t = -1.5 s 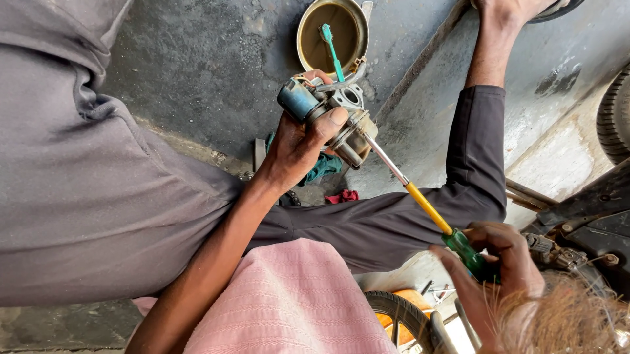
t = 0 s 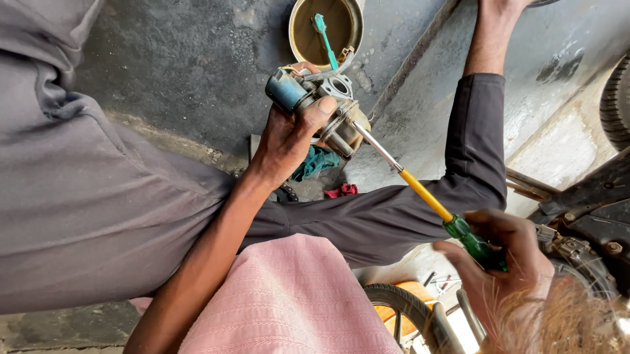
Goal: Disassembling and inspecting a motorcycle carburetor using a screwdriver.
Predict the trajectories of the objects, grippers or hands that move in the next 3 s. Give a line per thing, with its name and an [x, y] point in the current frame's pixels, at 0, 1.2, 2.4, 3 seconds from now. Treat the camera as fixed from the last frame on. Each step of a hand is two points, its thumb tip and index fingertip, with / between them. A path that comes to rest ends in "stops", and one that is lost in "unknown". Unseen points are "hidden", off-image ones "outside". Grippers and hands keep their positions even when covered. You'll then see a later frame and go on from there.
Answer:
green-handled screwdriver with yellow sleeve: [431, 202] [422, 198] [418, 199] [430, 196]
left hand: [327, 106]/[318, 70] [333, 109]/[321, 71] [329, 107]/[318, 71] [354, 140]/[333, 76]
right hand: [446, 233]/[478, 216] [439, 233]/[462, 216] [427, 233]/[453, 214] [457, 229]/[465, 215]

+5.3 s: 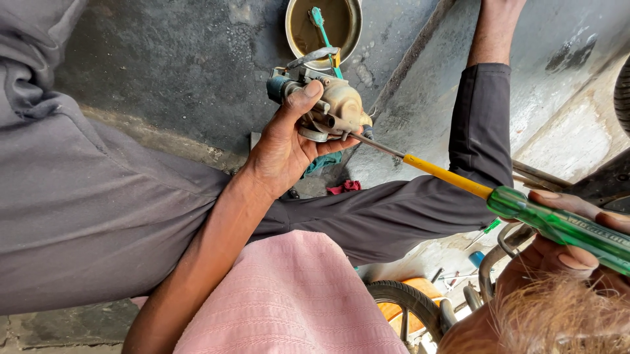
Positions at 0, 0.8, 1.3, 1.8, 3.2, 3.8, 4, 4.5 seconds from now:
green-handled screwdriver with yellow sleeve: hidden [468, 187] [466, 198] [475, 201] [451, 202] [445, 200] [445, 200] [455, 191]
left hand: [310, 89]/[337, 89] [312, 88]/[344, 93] [315, 89]/[347, 95] [305, 89]/[348, 92] [299, 76]/[340, 78] [296, 78]/[328, 76] stops

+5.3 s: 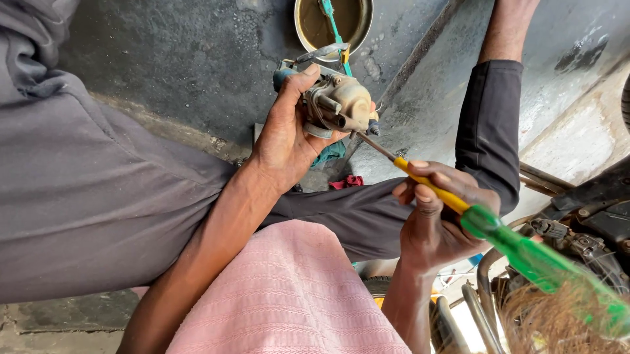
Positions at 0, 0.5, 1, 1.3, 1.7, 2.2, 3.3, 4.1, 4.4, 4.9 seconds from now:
metal carburetor: [328, 98] [327, 98] [331, 100] [333, 101] [333, 100] [336, 101] [315, 113] [322, 118] [324, 115] [338, 81]
green-handled screwdriver with yellow sleeve: [451, 200] [448, 201] [459, 198] [455, 204] [453, 205] [453, 217] [453, 187] [451, 200] [472, 187] [541, 219]
left hand: [308, 70]/[340, 74] [308, 72]/[343, 77] [312, 72]/[344, 78] [313, 71]/[348, 77] [314, 71]/[347, 80] [320, 70]/[355, 81] [301, 60]/[325, 68] [313, 68]/[334, 67] [314, 69]/[342, 69] [307, 38]/[363, 18]
right hand: [432, 188]/[450, 174] [422, 188]/[439, 177] [434, 190]/[447, 170] [422, 190]/[440, 178] [421, 195]/[439, 174] [422, 197]/[431, 175] [471, 245]/[457, 203] [505, 239]/[479, 212] [516, 234]/[504, 216] [492, 261]/[491, 230]

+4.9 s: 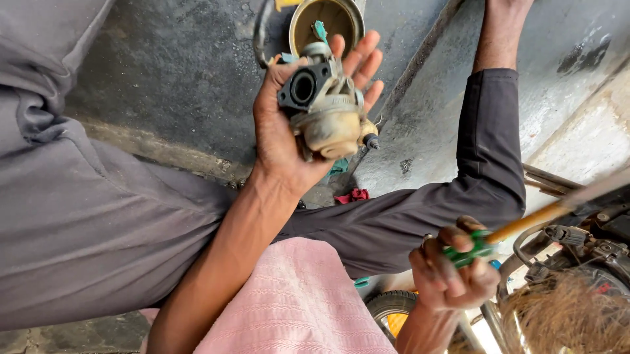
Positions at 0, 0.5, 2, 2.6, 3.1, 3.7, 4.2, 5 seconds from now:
metal carburetor: [322, 100] [312, 83] [279, 86] [268, 74] [265, 79] [246, 65] [237, 63] [237, 71]
green-handled screwdriver with yellow sleeve: [532, 219] [377, 217] [341, 171] [325, 162] [319, 172] [315, 137] [304, 134] [304, 135]
left hand: [289, 65]/[341, 42] [277, 51]/[322, 34] [259, 64]/[280, 55] [247, 49]/[266, 63] [244, 53]/[265, 63] [220, 38]/[249, 57] [213, 36]/[238, 57] [216, 41]/[241, 64]
right hand: [488, 263]/[484, 233] [394, 257]/[395, 228] [362, 204]/[376, 181] [344, 192]/[334, 200] [335, 198]/[329, 205] [324, 168]/[344, 153] [316, 160]/[332, 146] [320, 163]/[335, 154]

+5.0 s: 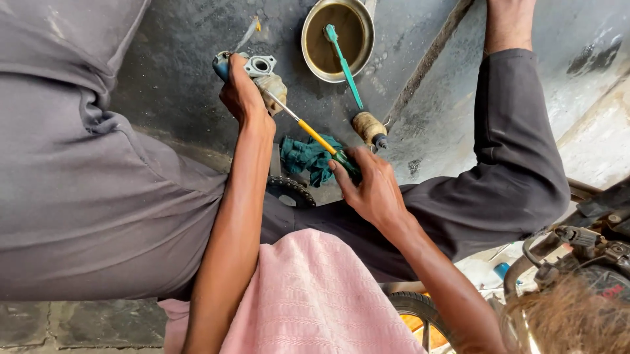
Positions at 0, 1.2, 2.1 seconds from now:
metal carburetor: [256, 79] [246, 85] [310, 79]
green-handled screwdriver with yellow sleeve: [318, 138] [314, 136] [368, 85]
left hand: [237, 52]/[260, 72] [224, 59]/[250, 77] [288, 58]/[314, 40]
right hand: [333, 165]/[348, 156] [330, 161]/[343, 142] [349, 103]/[334, 127]

